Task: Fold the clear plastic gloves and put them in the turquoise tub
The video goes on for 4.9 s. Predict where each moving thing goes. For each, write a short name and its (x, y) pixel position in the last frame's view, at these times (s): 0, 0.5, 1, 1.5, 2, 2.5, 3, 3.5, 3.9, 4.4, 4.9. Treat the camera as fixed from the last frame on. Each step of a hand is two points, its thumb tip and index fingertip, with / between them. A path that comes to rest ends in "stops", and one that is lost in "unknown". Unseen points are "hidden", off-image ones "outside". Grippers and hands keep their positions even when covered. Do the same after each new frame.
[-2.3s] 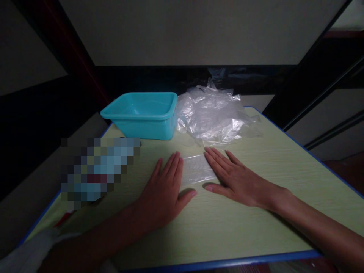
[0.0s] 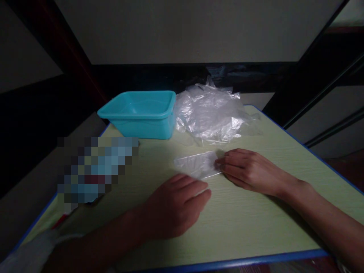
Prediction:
folded clear plastic glove: (199, 165) (202, 165) (201, 166) (197, 169) (197, 171) (199, 172) (200, 176) (200, 176) (202, 176) (203, 172) (201, 168)
left hand: (201, 202)/(209, 196) (196, 192)/(200, 192) (187, 180)/(190, 179) (200, 189)/(196, 200) (199, 187)/(198, 190) (197, 186)/(195, 191) (184, 181)/(190, 180) (184, 182)/(187, 184) (185, 179)/(186, 185) (184, 180)/(185, 193) (185, 177)/(184, 186)
right hand: (222, 170)/(220, 173) (224, 173)/(229, 178) (219, 185)/(226, 192) (209, 200)/(214, 206) (216, 184)/(218, 185) (219, 179)/(214, 179) (219, 187)/(214, 186) (218, 184)/(210, 181) (220, 188)/(213, 185) (221, 181)/(219, 187) (209, 163)/(217, 170)

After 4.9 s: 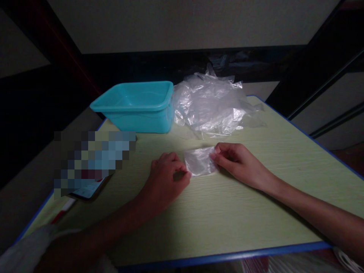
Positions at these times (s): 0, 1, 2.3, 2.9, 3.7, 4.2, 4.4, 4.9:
left hand: (184, 171)/(184, 180) (185, 170)/(185, 178) (204, 189)/(199, 160) (204, 189)/(199, 161) (202, 190)/(197, 161) (202, 192)/(199, 158) (202, 193)/(202, 160) (202, 194)/(201, 162)
right hand: (209, 156)/(217, 164) (210, 162)/(205, 150) (197, 200)/(193, 155) (196, 200)/(193, 155) (201, 200)/(194, 154) (205, 197)/(199, 149) (204, 200)/(196, 150) (204, 200)/(195, 154)

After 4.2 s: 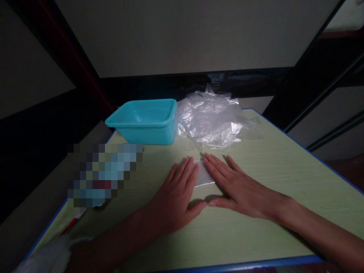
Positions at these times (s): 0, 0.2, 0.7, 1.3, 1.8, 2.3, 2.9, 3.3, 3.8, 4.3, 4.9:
folded clear plastic glove: (202, 174) (203, 176) (203, 176) (204, 175) (200, 174) (200, 173) (200, 173) (201, 173) (204, 174) (205, 177) (209, 177)
left hand: (204, 202)/(200, 169) (203, 203)/(204, 171) (204, 204)/(203, 173) (204, 204)/(202, 173) (199, 199)/(195, 166) (197, 193)/(197, 169) (197, 194)/(198, 169) (193, 188)/(198, 168) (193, 180)/(199, 178) (193, 178)/(195, 182) (196, 185)/(205, 170)
right hand: (206, 207)/(201, 161) (205, 210)/(197, 162) (205, 210)/(196, 165) (205, 208)/(199, 166) (206, 200)/(201, 163) (212, 185)/(203, 183) (211, 177)/(204, 175) (212, 177)/(208, 180) (214, 175)/(210, 179) (214, 172)/(215, 177) (214, 165)/(218, 170)

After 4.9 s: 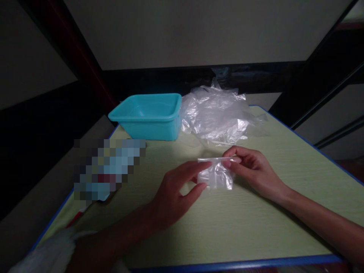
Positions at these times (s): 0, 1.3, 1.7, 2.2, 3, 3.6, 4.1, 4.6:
folded clear plastic glove: (216, 174) (212, 177) (212, 178) (211, 173) (209, 172) stops
left hand: (203, 182)/(212, 166) (200, 177)/(210, 168) (200, 177)/(209, 167) (198, 176)/(209, 165) (183, 156)/(187, 155) (171, 139)/(165, 138) (148, 127)/(144, 118) (144, 128)/(137, 121)
right hand: (221, 161)/(225, 166) (218, 178)/(206, 170) (217, 178)/(208, 175) (216, 175)/(208, 169) (219, 172)/(209, 167) (217, 170)/(209, 167) stops

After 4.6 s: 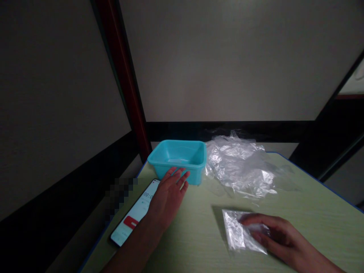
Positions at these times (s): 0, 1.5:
folded clear plastic glove: (243, 231) (196, 165)
left hand: (178, 175)/(175, 169) (186, 182)/(180, 180)
right hand: (252, 231)/(241, 224) (204, 164)/(196, 163)

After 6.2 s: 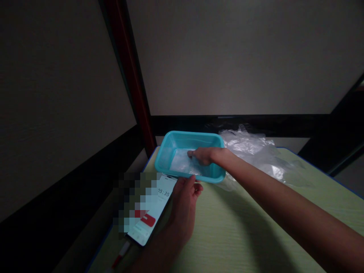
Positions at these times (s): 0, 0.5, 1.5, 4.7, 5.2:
left hand: (199, 175)/(191, 176) (200, 173)/(190, 180) (191, 165)/(184, 168) (197, 179)/(198, 178) (229, 202)/(227, 208)

